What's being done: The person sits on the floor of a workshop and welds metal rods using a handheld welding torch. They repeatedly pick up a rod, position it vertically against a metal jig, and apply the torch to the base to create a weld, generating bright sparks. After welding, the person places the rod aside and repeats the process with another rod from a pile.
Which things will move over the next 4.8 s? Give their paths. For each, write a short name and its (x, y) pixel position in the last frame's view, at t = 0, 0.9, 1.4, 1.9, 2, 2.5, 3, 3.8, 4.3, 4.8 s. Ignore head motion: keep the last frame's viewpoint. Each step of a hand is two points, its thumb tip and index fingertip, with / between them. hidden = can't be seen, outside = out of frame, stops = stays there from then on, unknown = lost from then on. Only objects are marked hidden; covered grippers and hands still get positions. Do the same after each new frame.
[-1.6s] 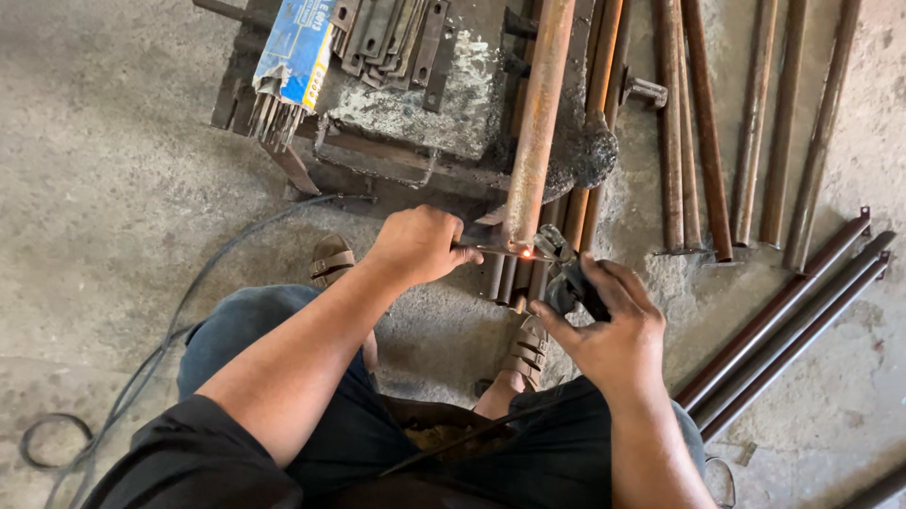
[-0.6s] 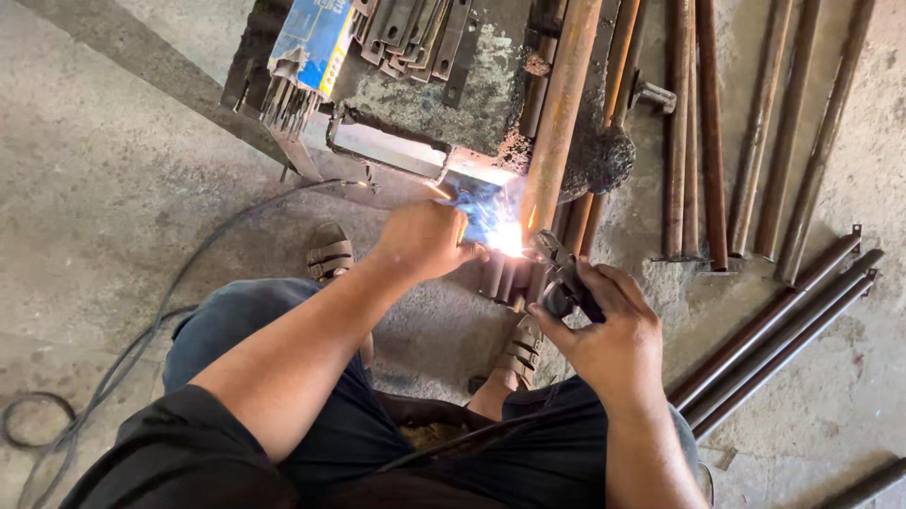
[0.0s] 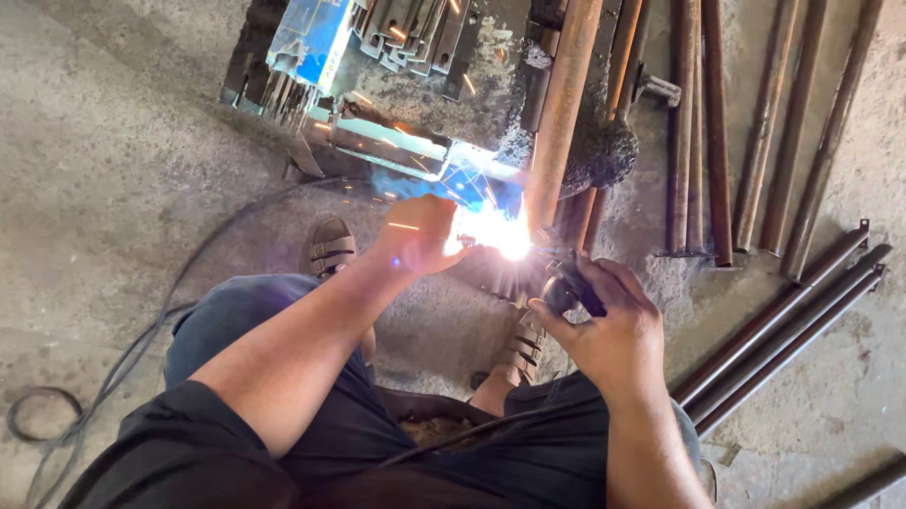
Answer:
black welding electrode holder: (569, 280) (562, 282) (597, 272) (624, 273) (620, 272) (620, 274) (614, 277) (645, 271) (597, 326) (579, 307)
flat steel bracket plate: (518, 249) (514, 251) (522, 249) (564, 252) stops
left hand: (472, 245)/(455, 218) (480, 254)/(445, 234) (476, 255)/(443, 237) (467, 267)/(435, 245) (467, 268)/(436, 244) (468, 268)/(435, 248) (467, 268)/(436, 245) (468, 246)/(436, 228) (534, 156)/(495, 157) (522, 134)/(483, 151)
right hand: (537, 304)/(582, 256) (532, 309)/(573, 263) (558, 299)/(609, 259) (590, 296)/(638, 256) (589, 297)/(635, 256) (586, 297)/(627, 258) (583, 299)/(626, 259) (607, 286)/(658, 254) (563, 337)/(614, 309) (549, 320)/(597, 292)

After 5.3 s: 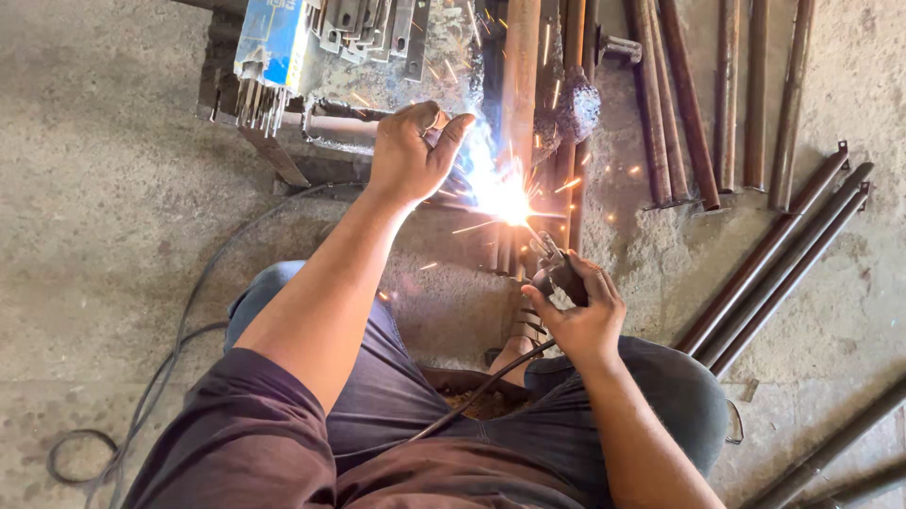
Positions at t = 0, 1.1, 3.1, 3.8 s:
rusty orange-brown steel pipe: (520, 106) (520, 106) (525, 68) (531, 72)
flat steel bracket plate: (517, 213) (517, 213) (492, 319) (474, 319)
left hand: (470, 116)/(438, 138) (469, 121)/(439, 134) (515, 186)/(481, 151) (508, 197)/(486, 168)

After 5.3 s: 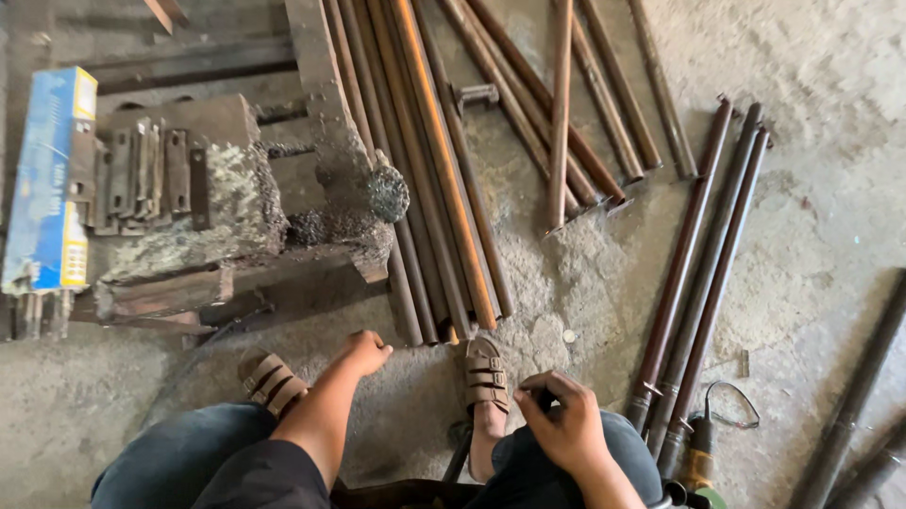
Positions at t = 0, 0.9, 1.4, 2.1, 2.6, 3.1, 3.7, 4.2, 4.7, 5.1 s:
dull grey-brown steel pipe: (362, 141) (357, 142) (375, 108) (405, 196) (385, 245) (336, 145) (295, 144) (236, 115) (221, 142) (240, 164)
left hand: (394, 349)/(383, 347) (412, 302)/(389, 300) (474, 240)/(470, 243) (499, 277)/(496, 284) (449, 336)/(444, 335) (440, 352)/(427, 326) (441, 320)/(434, 302) (383, 282)/(374, 276) (345, 251)/(354, 258) (359, 253)/(355, 249)
right hand: (520, 396)/(527, 390) (543, 401)/(548, 395) (527, 377)/(534, 368) (484, 361)/(490, 346) (477, 369)/(482, 355) (482, 373)/(485, 359) (484, 373)/(490, 361) (498, 370)/(498, 355) (680, 369)/(688, 359) (653, 376)/(657, 369)

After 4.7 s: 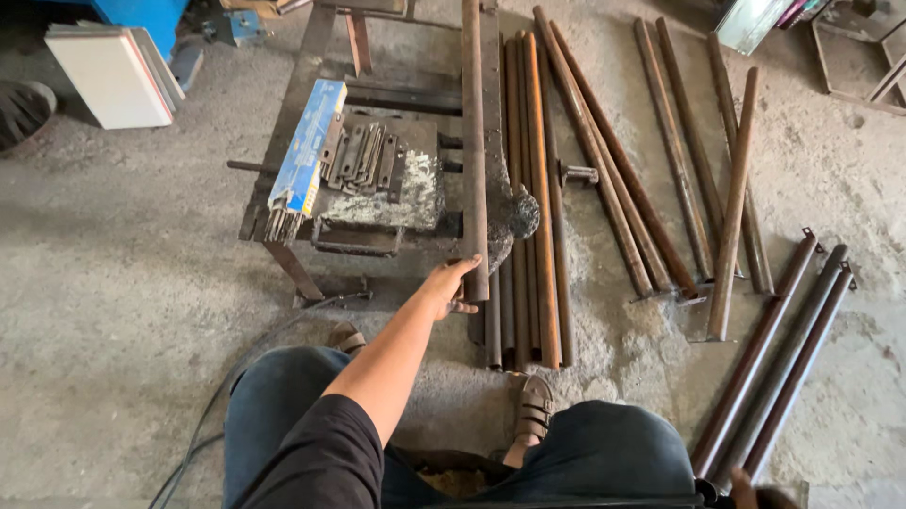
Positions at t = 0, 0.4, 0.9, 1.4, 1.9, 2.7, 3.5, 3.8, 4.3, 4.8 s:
black welding electrode holder: hidden hidden (781, 377) (606, 297) (597, 273) (614, 279) (616, 291) (612, 292) stops
flat steel bracket plate: hidden hidden hidden hidden hidden hidden (356, 181) (356, 168) (345, 190) (320, 246)
left hand: (478, 262)/(477, 273) (484, 269)/(478, 270) (481, 254)/(476, 258) (476, 262)/(472, 267) (476, 255)/(474, 261) (444, 251)/(439, 257) (367, 196)/(350, 195) (364, 194)/(355, 191) (330, 196)/(326, 197) (335, 239)/(332, 242)
right hand: (736, 470)/(746, 467) (706, 484)/(711, 484) (793, 416)/(779, 385) (619, 272)/(606, 286) (587, 262)/(591, 268) (593, 274)/(610, 274) (598, 287)/(609, 288) (594, 287)/(606, 288) stops

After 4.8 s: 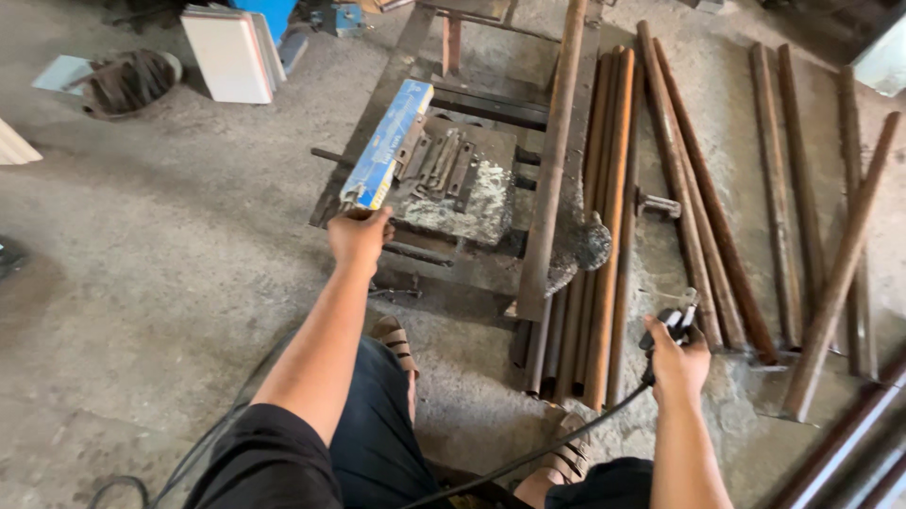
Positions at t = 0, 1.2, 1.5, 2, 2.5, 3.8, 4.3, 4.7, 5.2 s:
black welding electrode holder: (671, 327) (662, 331) (613, 336) (591, 338) (598, 336) (590, 338) (594, 339) (597, 339) (578, 342)
flat steel bracket plate: (371, 215) (533, 310) (540, 311) (538, 333) (541, 309) stops
left hand: (387, 211)/(383, 213) (499, 307)/(500, 306) (506, 309)/(505, 307) stops
right hand: (649, 319)/(663, 322) (632, 325)/(663, 322) (583, 351)/(620, 326) (565, 356)/(602, 327) (571, 353)/(608, 323) (562, 356)/(603, 325) (566, 355)/(604, 325) (569, 354)/(606, 324) (554, 355)/(597, 325)

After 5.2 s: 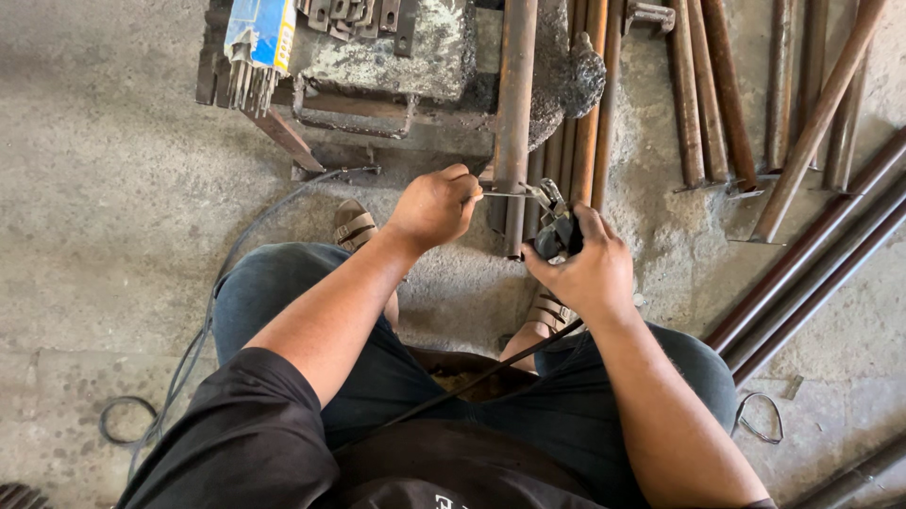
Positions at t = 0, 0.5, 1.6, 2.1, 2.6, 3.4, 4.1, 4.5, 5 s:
black welding electrode holder: (558, 228) (551, 232) (555, 238) (554, 241) (640, 212) (609, 191) (533, 187) (530, 190) (529, 194)
left hand: (473, 197)/(472, 196) (472, 198)/(476, 197) (476, 196)/(471, 199) (476, 200)/(476, 196) (482, 203)/(478, 200) (475, 197)/(449, 187) (476, 199)/(439, 198) (467, 199)/(448, 186) (468, 206)/(447, 198)
right hand: (530, 247)/(579, 205) (525, 252)/(570, 205) (527, 258)/(568, 209) (526, 258)/(564, 210) (621, 203)/(638, 190) (573, 223)/(618, 171) (517, 233)/(545, 170) (515, 229)/(536, 165) (513, 228)/(532, 171)

